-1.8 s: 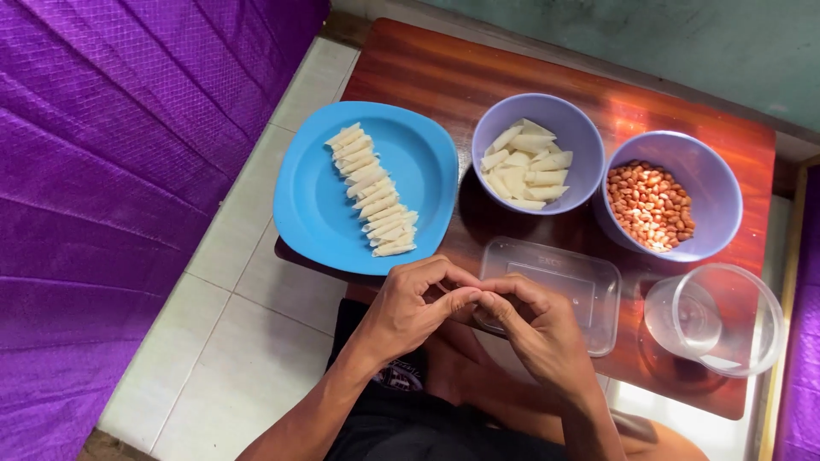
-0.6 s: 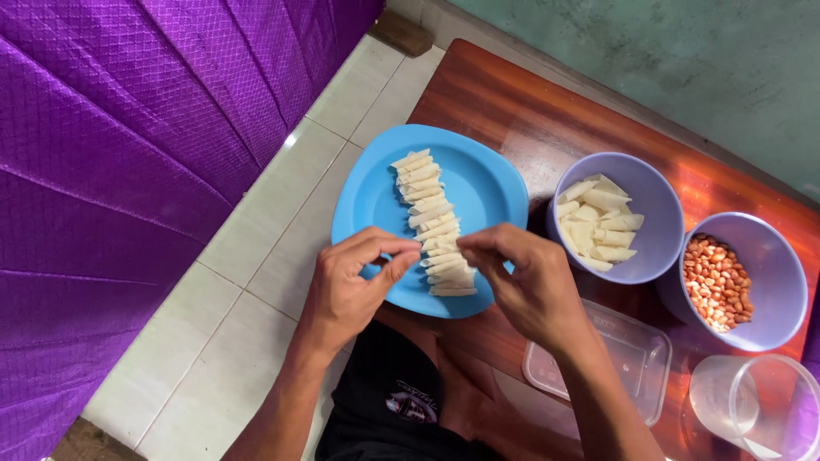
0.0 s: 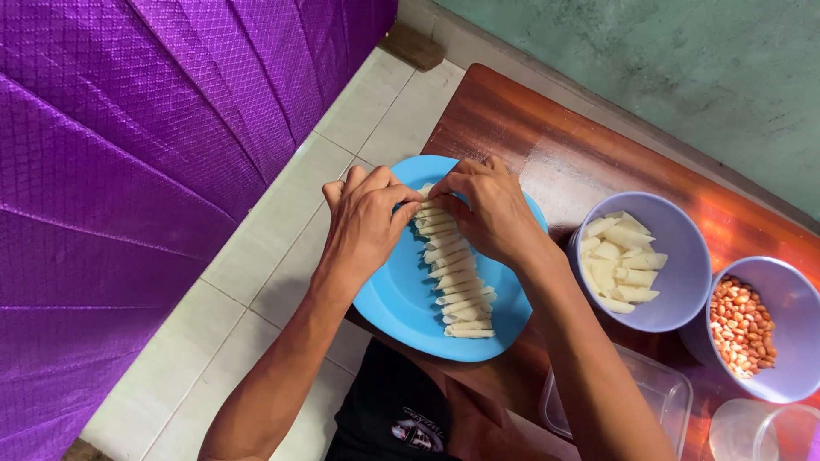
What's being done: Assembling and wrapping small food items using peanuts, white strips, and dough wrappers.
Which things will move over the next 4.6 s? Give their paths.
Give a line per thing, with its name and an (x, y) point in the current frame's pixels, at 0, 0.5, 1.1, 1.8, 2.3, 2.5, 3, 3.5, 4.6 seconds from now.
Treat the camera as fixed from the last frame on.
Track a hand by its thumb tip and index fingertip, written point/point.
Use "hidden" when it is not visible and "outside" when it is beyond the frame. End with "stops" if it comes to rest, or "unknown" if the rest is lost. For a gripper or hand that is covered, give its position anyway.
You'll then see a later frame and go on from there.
square white dough wrapper: hidden hidden hidden hidden (680, 295) (713, 361) (720, 439) (722, 446) (679, 440)
left hand: (419, 202)/(419, 201) (418, 199)/(418, 200) (555, 260)/(553, 258) (629, 291)/(629, 283) (663, 315)/(667, 301) (726, 386)/(728, 339) outside/(736, 447) outside (685, 445)/(689, 419)
right hand: (443, 199)/(442, 200) (441, 194)/(437, 194) (589, 264)/(583, 250) (633, 300)/(638, 296) (693, 311)/(683, 299) (713, 367)/(702, 347) (728, 432)/(716, 420) (712, 455)/(710, 435) (674, 450)/(681, 436)

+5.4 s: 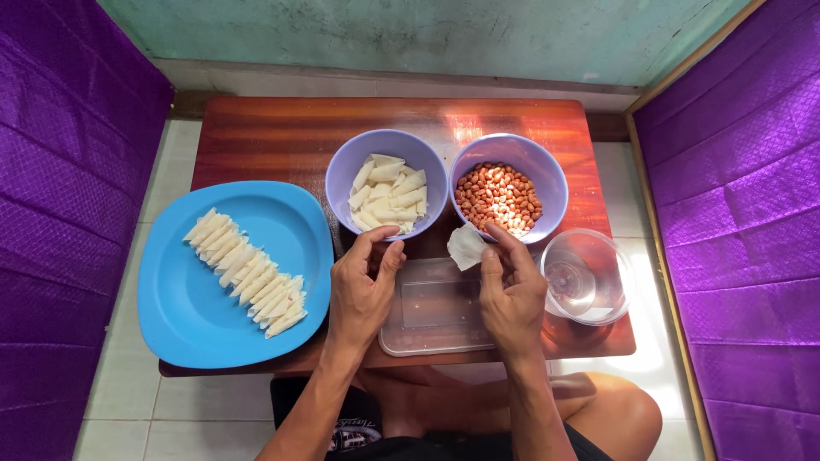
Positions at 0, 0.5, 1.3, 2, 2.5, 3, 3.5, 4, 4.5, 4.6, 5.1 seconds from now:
square white dough wrapper: (465, 247) (441, 285) (448, 289) (451, 292) (451, 296) (445, 300) (455, 309) (451, 305) (446, 311) (447, 315) (446, 329)
left hand: (402, 241)/(402, 229) (449, 302)/(435, 274) (443, 307)/(447, 300) (447, 302)/(448, 295) (445, 303)/(448, 299) (449, 311)/(436, 276) (450, 318)/(446, 313) (453, 298)/(454, 309) (444, 291)/(437, 319) (445, 296)/(437, 326) (445, 312)/(434, 336)
right hand: (488, 250)/(486, 222) (462, 290)/(456, 265) (465, 300)/(457, 295) (449, 310)/(457, 281) (449, 308)/(457, 281) (456, 304)/(462, 280) (454, 313)/(450, 305) (461, 292)/(453, 290) (460, 294)/(449, 298) (460, 295)/(446, 296) (454, 305)/(449, 307)

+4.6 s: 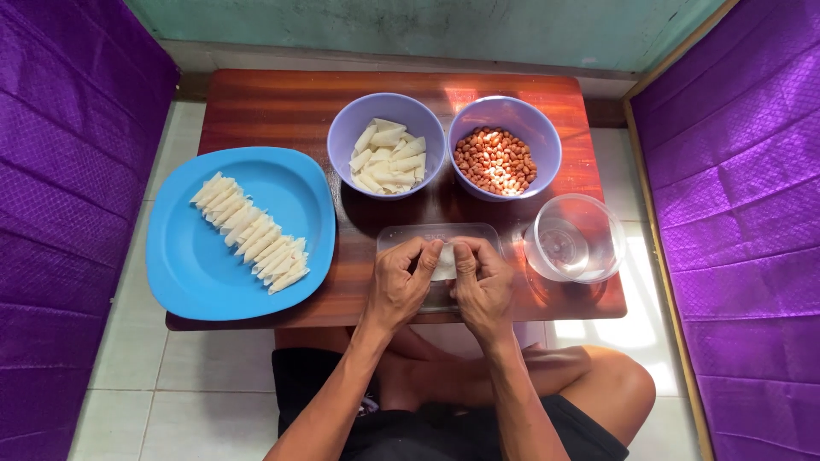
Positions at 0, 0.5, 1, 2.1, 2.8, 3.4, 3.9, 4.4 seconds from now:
square white dough wrapper: (445, 261) (444, 276) (439, 257) (443, 239) (443, 245) (441, 246) (436, 265) (434, 261)
left hand: (443, 237)/(435, 271) (442, 253)/(431, 281) (436, 240)/(425, 284) (440, 239)/(443, 252) (439, 242)/(437, 250) (427, 234)/(429, 244) (438, 251)/(438, 253) (437, 242)/(424, 251)
right hand: (458, 243)/(444, 247) (452, 252)/(447, 257) (432, 265)/(439, 264) (459, 248)/(456, 243) (457, 249)/(455, 243) (460, 247)/(471, 219) (447, 262)/(450, 235) (445, 263)/(439, 256)

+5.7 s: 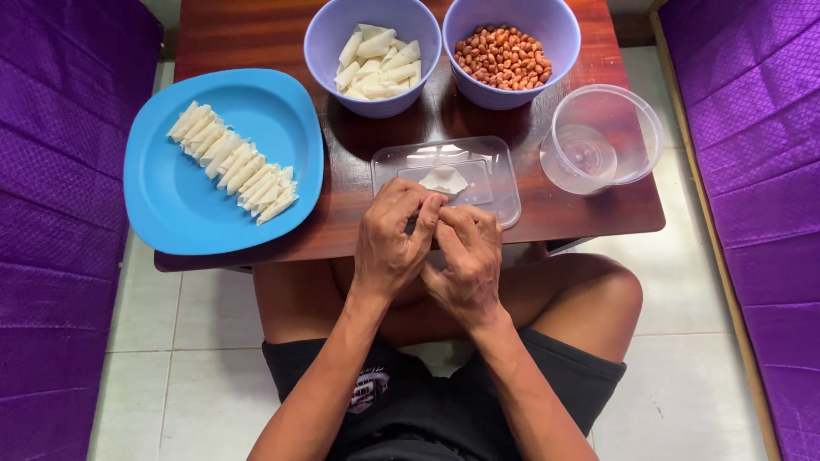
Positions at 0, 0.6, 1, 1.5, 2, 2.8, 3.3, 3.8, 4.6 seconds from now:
left hand: (442, 195)/(445, 202) (421, 178)/(430, 167) (441, 184)/(450, 170) (433, 154)/(437, 151) (419, 175)/(435, 162) (434, 164)/(437, 154) (434, 163)/(434, 160) (436, 166)/(435, 165) (408, 141)/(426, 141)
right hand: (412, 234)/(425, 228) (443, 215)/(447, 195) (446, 177)/(443, 171) (449, 164)/(446, 156) (461, 177)/(455, 171) (449, 179)/(449, 164) (453, 174)/(455, 160) (453, 174)/(455, 160) (456, 172)/(448, 158)

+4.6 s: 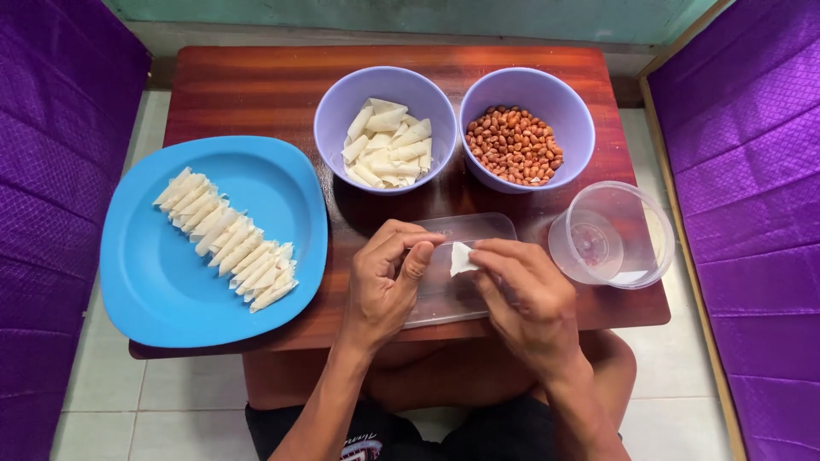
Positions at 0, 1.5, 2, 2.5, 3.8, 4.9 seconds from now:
pinch of reddish peanuts: hidden hidden (537, 96) (521, 127) hidden hidden
left hand: (431, 242)/(447, 238) (482, 100)/(507, 88) (475, 93)/(500, 79) (481, 90)/(503, 80) (540, 116)/(550, 96) (456, 281)/(450, 281)
right hand: (475, 270)/(469, 257) (485, 159)/(495, 136) (540, 102)/(528, 102) (529, 131)/(525, 131) (504, 262)/(486, 244) (468, 283)/(464, 270)

